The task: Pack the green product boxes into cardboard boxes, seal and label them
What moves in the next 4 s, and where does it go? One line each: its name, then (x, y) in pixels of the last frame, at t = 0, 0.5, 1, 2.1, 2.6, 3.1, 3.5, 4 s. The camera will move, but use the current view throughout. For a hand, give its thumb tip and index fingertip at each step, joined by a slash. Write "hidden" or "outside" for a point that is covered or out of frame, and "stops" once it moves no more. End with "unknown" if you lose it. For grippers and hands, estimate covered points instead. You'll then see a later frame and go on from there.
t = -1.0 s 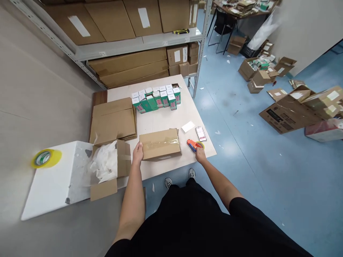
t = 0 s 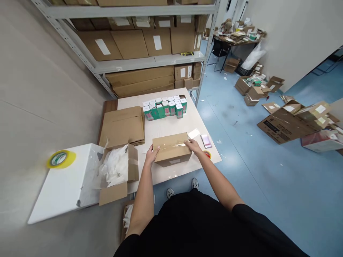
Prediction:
taped brown cardboard box: (171, 148) (165, 141) (169, 145) stops
white adhesive label: (193, 133) (193, 133) (193, 133) (193, 133) (193, 133) (195, 127) (194, 125) (189, 122)
left hand: (159, 146)/(156, 143) (153, 153)/(144, 141) (162, 163)/(158, 155) (179, 128)/(176, 124) unknown

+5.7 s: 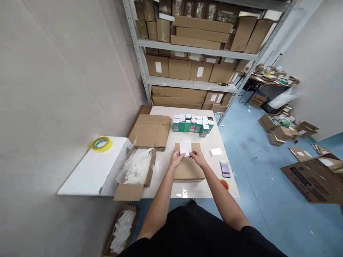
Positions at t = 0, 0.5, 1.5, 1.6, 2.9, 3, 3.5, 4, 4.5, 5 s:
white adhesive label: (185, 146) (170, 152) (195, 161) (196, 158) (182, 166) (158, 175) outside outside outside outside
label backing paper: hidden hidden hidden hidden hidden (179, 170) (105, 223) outside outside hidden
left hand: (187, 153)/(185, 153) (172, 160)/(171, 159) (194, 159)/(194, 159) (194, 158)/(193, 158) (175, 169)/(174, 169) (149, 179)/(151, 179) outside outside outside outside
right hand: (189, 153)/(189, 154) (180, 162)/(180, 162) (196, 161)/(195, 163) (198, 161)/(196, 163) (191, 166)/(192, 166) (185, 167)/(187, 168) (107, 223)/(115, 215) outside/(94, 255) outside/(93, 256) outside

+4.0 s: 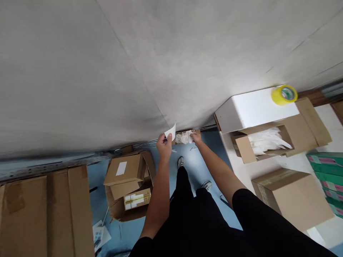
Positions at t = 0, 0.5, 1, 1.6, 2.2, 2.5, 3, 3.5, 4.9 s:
taped brown cardboard box: (292, 196) (292, 196) (292, 196) (292, 196) (292, 196) (292, 196) (292, 196) (292, 196) (289, 173)
white adhesive label: (170, 132) (169, 137) (199, 129) (276, 165) (283, 181) (271, 178) (263, 178) (263, 178) hidden
label backing paper: (191, 136) (184, 136) hidden hidden hidden hidden hidden hidden hidden
left hand: (170, 134)/(171, 137) (165, 138)/(167, 140) (208, 143)/(207, 143) (308, 208)/(314, 200) (334, 216)/(325, 209) (303, 196)/(304, 197) (289, 188)/(289, 190) (289, 191)/(295, 191) (292, 177)/(287, 158)
right hand: (189, 134)/(191, 135) (187, 131)/(188, 133) (215, 142)/(208, 144) (341, 219)/(322, 207) (331, 223)/(321, 215) (305, 207)/(307, 207) (293, 201)/(295, 201) (290, 196)/(294, 202) (306, 192)/(314, 191)

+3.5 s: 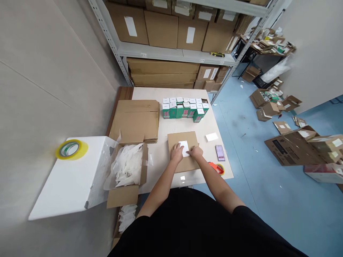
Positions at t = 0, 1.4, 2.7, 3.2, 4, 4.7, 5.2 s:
taped brown cardboard box: (184, 151) (168, 152) (173, 185) outside outside outside outside
white adhesive label: (184, 148) hidden hidden hidden hidden outside outside
left hand: (182, 154)/(184, 147) (163, 163)/(154, 151) (186, 231)/(156, 209) outside outside outside outside
right hand: (187, 152)/(192, 151) (176, 155)/(179, 145) (203, 192)/(187, 175) outside outside outside outside

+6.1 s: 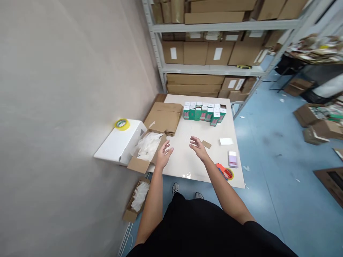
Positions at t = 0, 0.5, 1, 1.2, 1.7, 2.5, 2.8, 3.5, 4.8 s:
orange and blue tape dispenser: (225, 171) (225, 171) (224, 169) (225, 169) (229, 153) (216, 147) (206, 136) (130, 135) (117, 137)
left hand: (173, 148)/(169, 141) (192, 147)/(192, 145) (216, 173)/(216, 171) (217, 172)/(216, 170) (228, 144)/(228, 139) (223, 129)/(220, 128) (185, 127)/(172, 106) (96, 145)/(91, 138) (151, 117)/(153, 105)
right hand: (189, 145)/(190, 137) (210, 157)/(213, 153) (221, 172)/(222, 171) (220, 171)/(221, 169) (229, 159)/(229, 159) (219, 153)/(216, 150) (208, 142)/(206, 140) (130, 140)/(130, 138) (180, 125)/(182, 119)

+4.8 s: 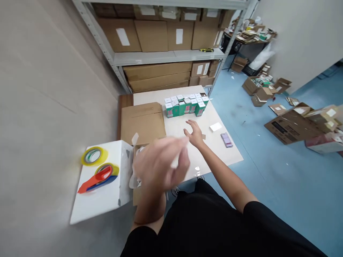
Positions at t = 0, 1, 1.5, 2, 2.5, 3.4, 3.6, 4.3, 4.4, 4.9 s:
green product box with white top: (200, 109) (199, 106) (196, 109) (193, 115) (185, 141) (185, 147) stops
left hand: (186, 141)/(188, 125) (201, 105)/(199, 104) (198, 108)/(197, 104) (193, 117)/(192, 111) (184, 144)/(183, 139) (187, 150)/(186, 148) (186, 151)/(185, 147) (187, 144)/(184, 146) (185, 139)/(183, 145) (182, 140)/(179, 140)
right hand: (185, 130)/(185, 122) (205, 107)/(205, 101) (201, 110)/(198, 105) (198, 116)/(196, 110) (188, 142)/(186, 137) (191, 153)/(187, 146) (192, 154)/(187, 147) (194, 154)/(188, 145) (193, 154)/(188, 145) (191, 156)/(189, 146)

